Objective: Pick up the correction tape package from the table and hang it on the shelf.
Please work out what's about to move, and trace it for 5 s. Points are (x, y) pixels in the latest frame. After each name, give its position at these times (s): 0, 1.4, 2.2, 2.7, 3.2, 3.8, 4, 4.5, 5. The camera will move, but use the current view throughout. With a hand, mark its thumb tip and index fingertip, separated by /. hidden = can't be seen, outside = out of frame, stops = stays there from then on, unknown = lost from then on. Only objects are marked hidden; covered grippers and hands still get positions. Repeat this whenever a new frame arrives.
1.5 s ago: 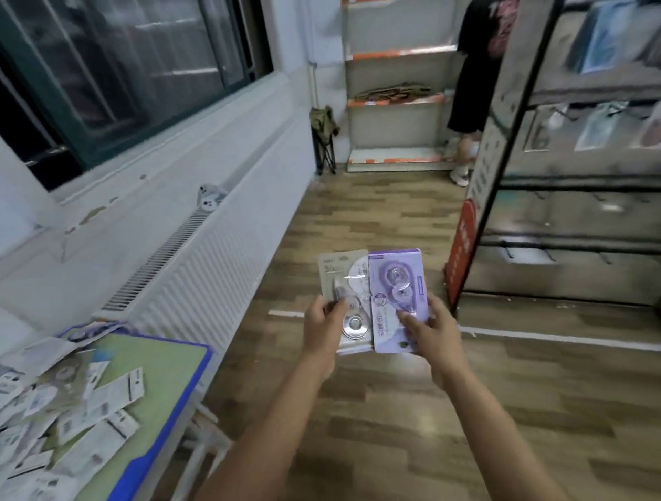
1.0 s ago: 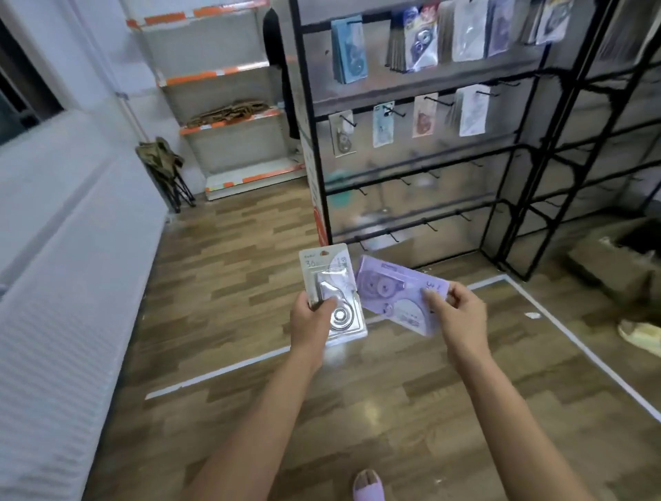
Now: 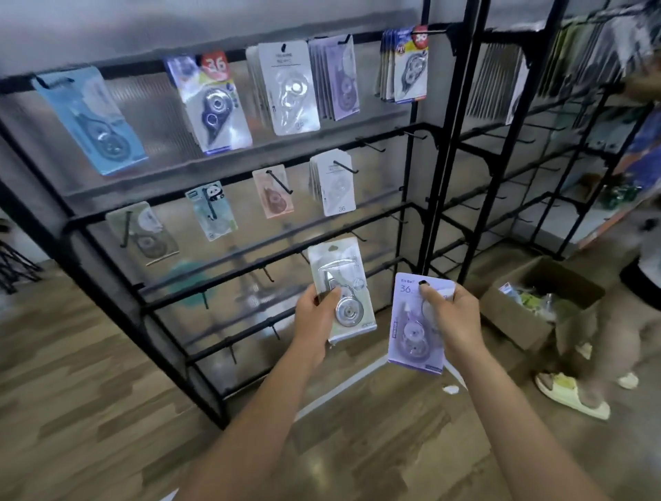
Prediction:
purple correction tape package: (419, 322) (366, 71) (351, 69) (341, 64) hidden hidden hidden hidden hidden
beige correction tape package: (342, 289) (334, 148) (313, 146) (235, 179) (154, 256) (140, 279) (142, 277) (143, 251) (144, 236)
left hand: (339, 290)/(338, 282) (331, 140)/(329, 143) (309, 139)/(306, 142) (226, 173)/(226, 176) (134, 243)/(142, 259) (123, 267)/(131, 282) (125, 265)/(131, 280) (137, 242)/(139, 256) (143, 250)/(132, 268)
right hand: (423, 283)/(425, 290) (357, 38)/(362, 45) (348, 49)/(363, 45) (272, 145)/(273, 134) (163, 217)/(159, 212) (152, 244)/(151, 233) (159, 243)/(157, 234) (170, 253)/(168, 240) (189, 266)/(185, 255)

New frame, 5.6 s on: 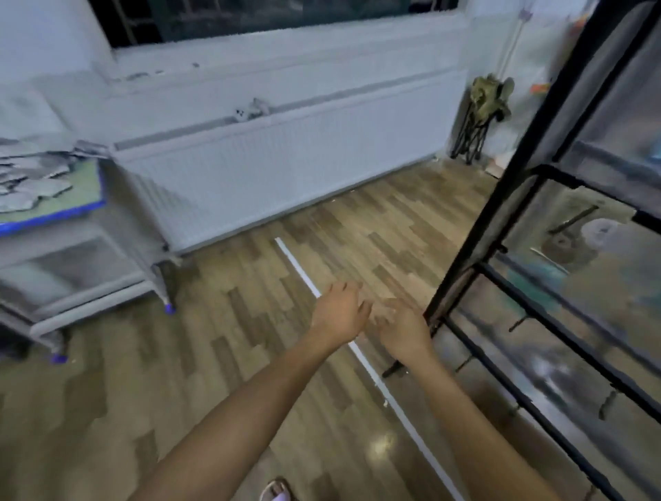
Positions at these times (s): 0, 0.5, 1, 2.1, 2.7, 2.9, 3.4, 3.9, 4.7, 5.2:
purple correction tape package: hidden outside outside outside outside outside outside (31, 160) (162, 228) (334, 300)
teal panda correction tape package: hidden (10, 201) (10, 201) (10, 201) outside outside outside (47, 138) (138, 257) (313, 353)
left hand: (368, 296)/(357, 279) (94, 300)/(88, 294) outside outside outside outside outside (33, 160)/(42, 155) (141, 243)/(153, 243) (295, 323)/(328, 308)
right hand: (377, 314)/(381, 304) (131, 303)/(142, 285) (38, 254)/(50, 245) (12, 206)/(40, 200) (4, 182)/(33, 171) outside/(1, 165) outside (56, 156)/(65, 154) (140, 285)/(142, 290) (297, 376)/(308, 383)

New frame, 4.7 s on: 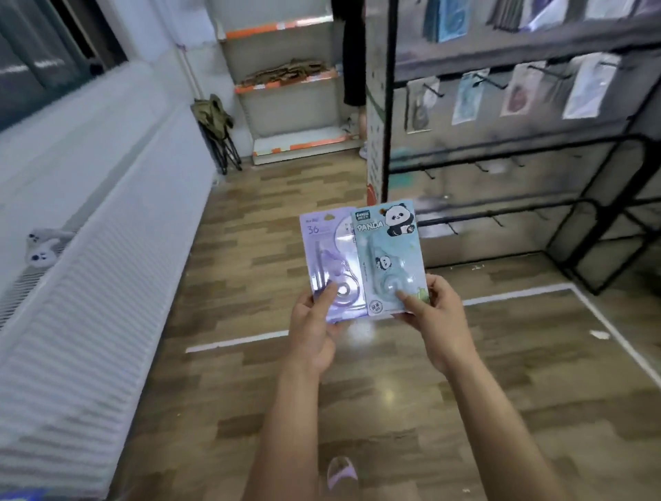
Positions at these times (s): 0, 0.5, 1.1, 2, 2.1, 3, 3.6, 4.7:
purple correction tape package: (330, 264) (458, 173) (598, 72) outside outside outside stops
teal panda correction tape package: (390, 258) (514, 167) outside outside outside outside outside (652, 59)
left hand: (340, 286)/(340, 281) (462, 203)/(459, 182) (598, 101)/(587, 94) outside outside (656, 3)/(638, 13) outside (649, 75)/(635, 70)
right hand: (396, 290)/(407, 283) (509, 199)/(516, 193) (653, 108)/outside outside outside outside outside (634, 87)/(630, 89)

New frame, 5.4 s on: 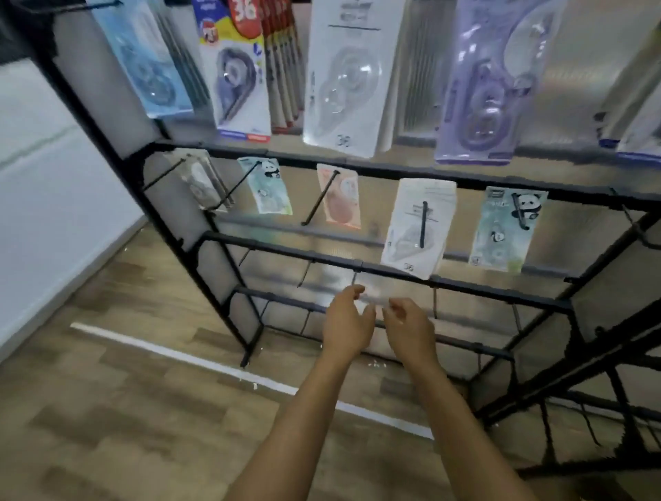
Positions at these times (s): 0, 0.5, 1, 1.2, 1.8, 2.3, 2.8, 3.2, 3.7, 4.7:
left hand: (371, 302)/(361, 283) (17, 468)/(22, 442) outside outside outside outside outside outside outside outside
right hand: (386, 306)/(389, 297) (41, 465)/(43, 446) outside outside outside outside outside outside outside outside

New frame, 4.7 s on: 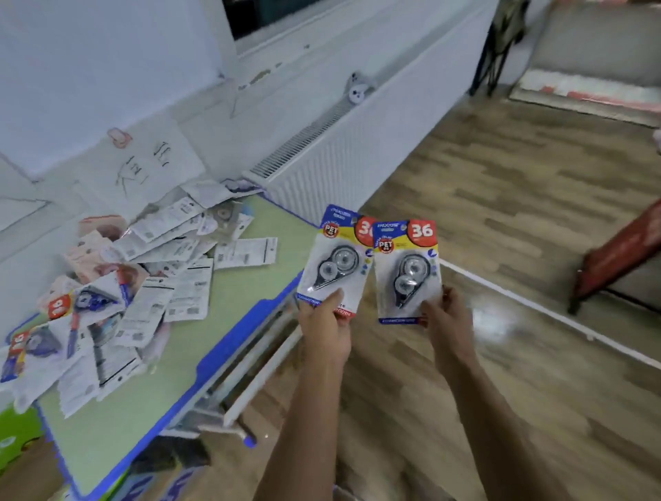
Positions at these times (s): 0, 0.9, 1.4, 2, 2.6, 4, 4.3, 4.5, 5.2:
red and blue 36 correction tape package: (337, 260) outside outside outside hidden hidden hidden hidden hidden
red and blue 36 correction tape package: (407, 271) outside outside hidden hidden hidden hidden hidden hidden
left hand: (342, 291)/(323, 275) outside outside outside unknown
right hand: (423, 306)/(421, 291) outside outside unknown

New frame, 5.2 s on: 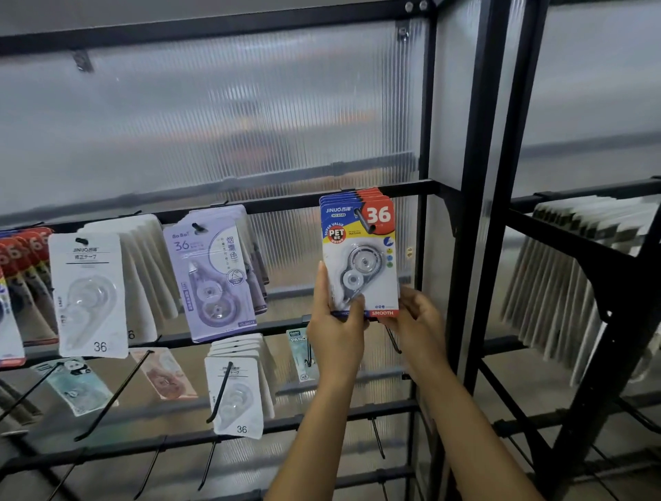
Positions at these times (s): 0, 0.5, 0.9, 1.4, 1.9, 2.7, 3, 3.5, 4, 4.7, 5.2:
left hand: (359, 297)/(320, 261) (348, 335)/(309, 307) (123, 487)/(115, 450) unknown
right hand: (385, 301)/(388, 287) (370, 340)/(367, 327) (136, 485)/(138, 456) unknown

